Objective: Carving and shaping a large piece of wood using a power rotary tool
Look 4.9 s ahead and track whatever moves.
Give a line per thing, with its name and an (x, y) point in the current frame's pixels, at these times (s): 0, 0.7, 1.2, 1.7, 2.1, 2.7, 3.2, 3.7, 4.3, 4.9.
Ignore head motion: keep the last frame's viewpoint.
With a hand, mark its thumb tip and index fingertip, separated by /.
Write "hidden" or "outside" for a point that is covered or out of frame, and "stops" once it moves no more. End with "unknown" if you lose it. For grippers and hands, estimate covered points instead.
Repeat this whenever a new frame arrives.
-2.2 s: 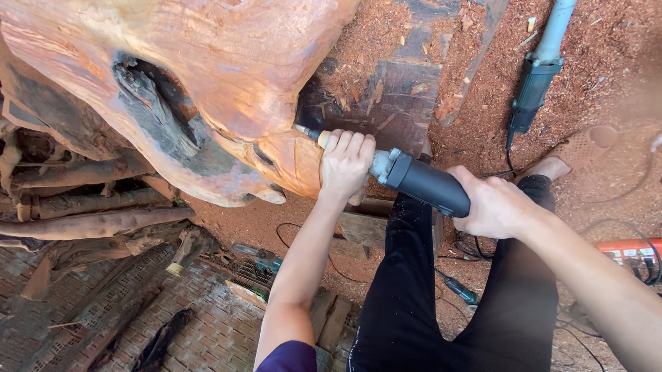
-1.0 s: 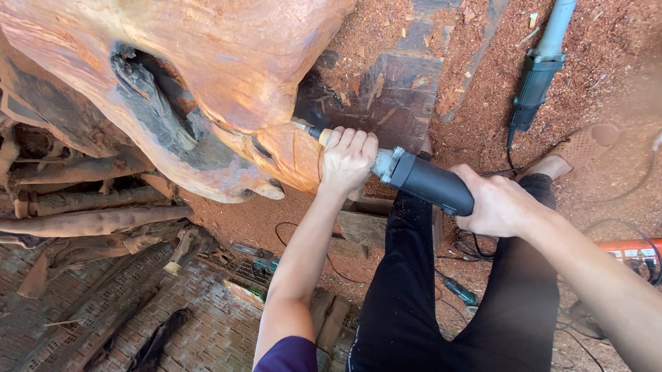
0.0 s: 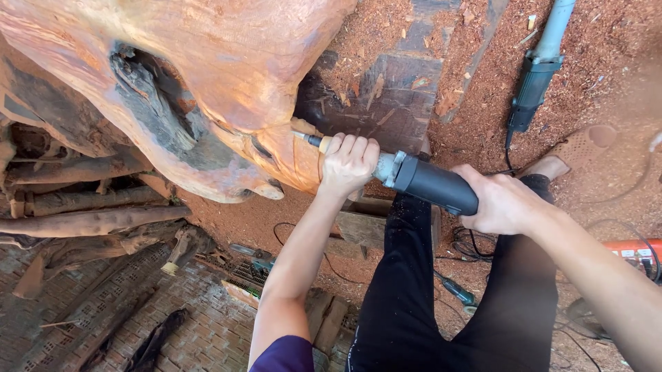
black and silver rotary grinder: (409, 176) (410, 186) (415, 195) (382, 148) (368, 155) (346, 213) (327, 236) (324, 258) (378, 258) (442, 215)
left hand: (370, 144)/(370, 140) (378, 154)/(378, 150) (349, 134)/(364, 135) (333, 112)/(343, 111) (332, 115)/(336, 114) (331, 146)/(335, 144) (323, 166)/(331, 161) (326, 191)/(328, 190) (367, 188)/(367, 184) (392, 167)/(397, 166)
right hand: (473, 220)/(457, 175) (467, 243)/(452, 196) (486, 277)/(475, 206) (459, 211)/(449, 172) (419, 230)/(415, 175) (345, 310)/(359, 268) (319, 326)/(334, 282) (318, 336)/(334, 295) (391, 342)/(389, 289) (507, 294)/(495, 235)

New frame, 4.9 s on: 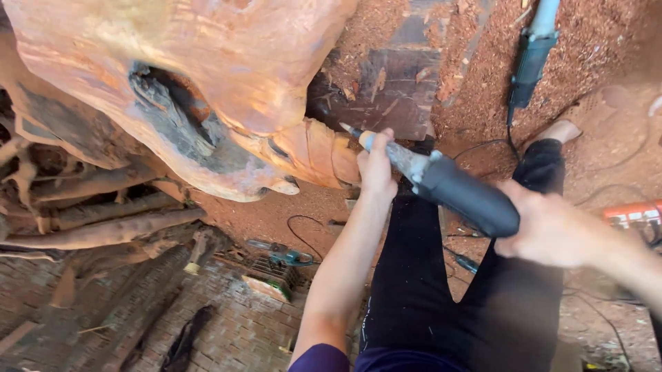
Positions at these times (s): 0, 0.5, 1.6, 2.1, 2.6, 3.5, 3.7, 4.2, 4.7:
black and silver rotary grinder: (437, 179) (403, 216) (368, 231) (357, 234) (346, 243) (355, 247) (356, 248) (361, 251) (370, 277)
left hand: (384, 134)/(390, 135) (388, 168)/(386, 176) (360, 167)/(363, 171) (353, 172)/(356, 171) (348, 179)/(354, 177) (351, 187)/(360, 174) (351, 190)/(360, 175) (352, 196)/(360, 176) (354, 229)/(366, 204)
right hand: (506, 251)/(492, 195) (436, 287)/(432, 245) (385, 315)/(382, 278) (366, 318)/(368, 288) (344, 321)/(352, 289) (356, 316)/(360, 276) (360, 318)/(363, 276) (368, 317)/(369, 277) (391, 353)/(402, 289)

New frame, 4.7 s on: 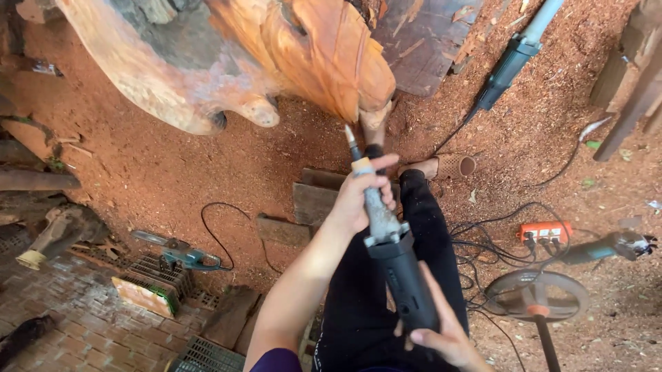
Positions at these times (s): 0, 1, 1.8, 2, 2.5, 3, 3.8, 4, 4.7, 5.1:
black and silver rotary grinder: (391, 246) (385, 200) (392, 226) (395, 229) (430, 217) (452, 151) (460, 139) (461, 135) (463, 118) (470, 117)
left hand: (382, 183)/(395, 158) (392, 125)/(391, 126) (393, 158)/(390, 125) (397, 163)/(395, 135) (417, 141)/(409, 129) (421, 82)/(412, 91) (425, 70)/(416, 78) (422, 70)/(416, 77) (421, 46)/(408, 53) (428, 44)/(413, 49)
right hand: (414, 339)/(421, 264) (392, 291)/(414, 227) (404, 303)/(416, 241) (410, 305)/(418, 244) (467, 303)/(468, 244) (538, 223)/(525, 174) (540, 199)/(522, 151) (540, 195)/(522, 148) (536, 177)/(522, 125) (544, 180)/(533, 126)

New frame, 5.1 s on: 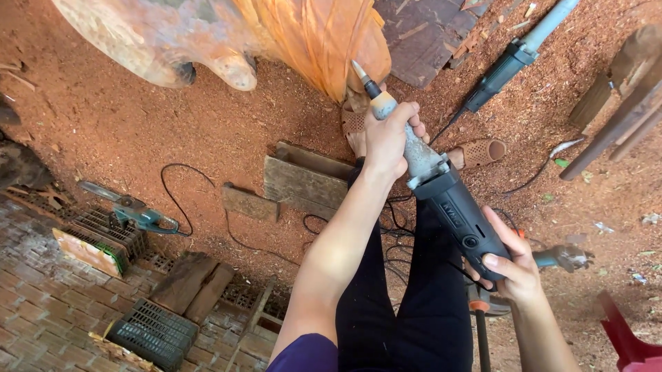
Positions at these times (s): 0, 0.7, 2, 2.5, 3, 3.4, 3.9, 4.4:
black and silver rotary grinder: (438, 184) (400, 249) (302, 227) (321, 259) (367, 268) (397, 281) (394, 314) (390, 309)
left hand: (414, 103)/(399, 100) (417, 180)/(411, 145) (306, 154)/(323, 140) (301, 187)/(317, 178) (407, 255)/(431, 211) (412, 272)/(419, 180) (405, 244)/(395, 243) (410, 250)/(405, 237)
right hand: (489, 260)/(491, 205) (407, 323)/(403, 262) (298, 294)/(327, 245) (333, 325)/(350, 269) (353, 309)/(387, 264) (391, 330)/(429, 293) outside/(441, 344) outside/(436, 345)

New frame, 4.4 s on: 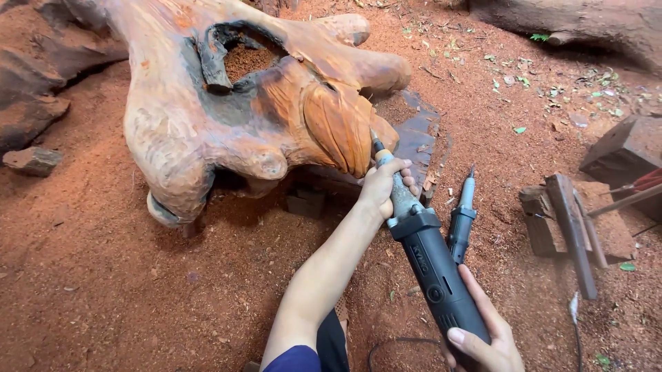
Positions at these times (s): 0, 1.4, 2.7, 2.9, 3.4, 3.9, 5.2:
black and silver rotary grinder: (416, 227) (412, 237) (421, 257) (420, 251) (432, 262) (460, 218) (442, 294)
left hand: (405, 162)/(402, 164) (409, 170)/(404, 171) (417, 188)/(413, 191) (416, 182)/(411, 186) (416, 193)/(428, 193) (416, 172)/(425, 166) (460, 228)/(465, 227)
right hand: (453, 337)/(461, 270) (438, 341)/(450, 278) (450, 355)/(461, 301) (451, 345)/(460, 291) (470, 348)/(477, 295) (533, 289)/(518, 238) outside/(450, 317)

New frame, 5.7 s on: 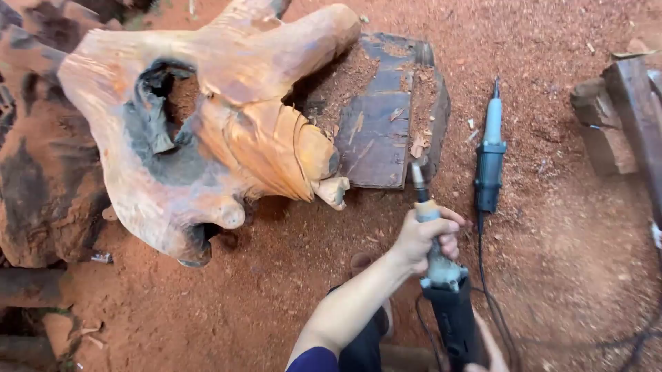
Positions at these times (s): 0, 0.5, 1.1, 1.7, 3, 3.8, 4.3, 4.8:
black and silver rotary grinder: (447, 291) (320, 230) (389, 219) (424, 171) (417, 174) (419, 166) (421, 165) (426, 164)
left hand: (449, 226)/(455, 219) (276, 170)/(281, 161) (377, 153)/(381, 150) (385, 142)/(386, 152) (377, 148)/(374, 159) (382, 138)/(375, 151) (383, 137)/(374, 149) (380, 139)/(372, 154)

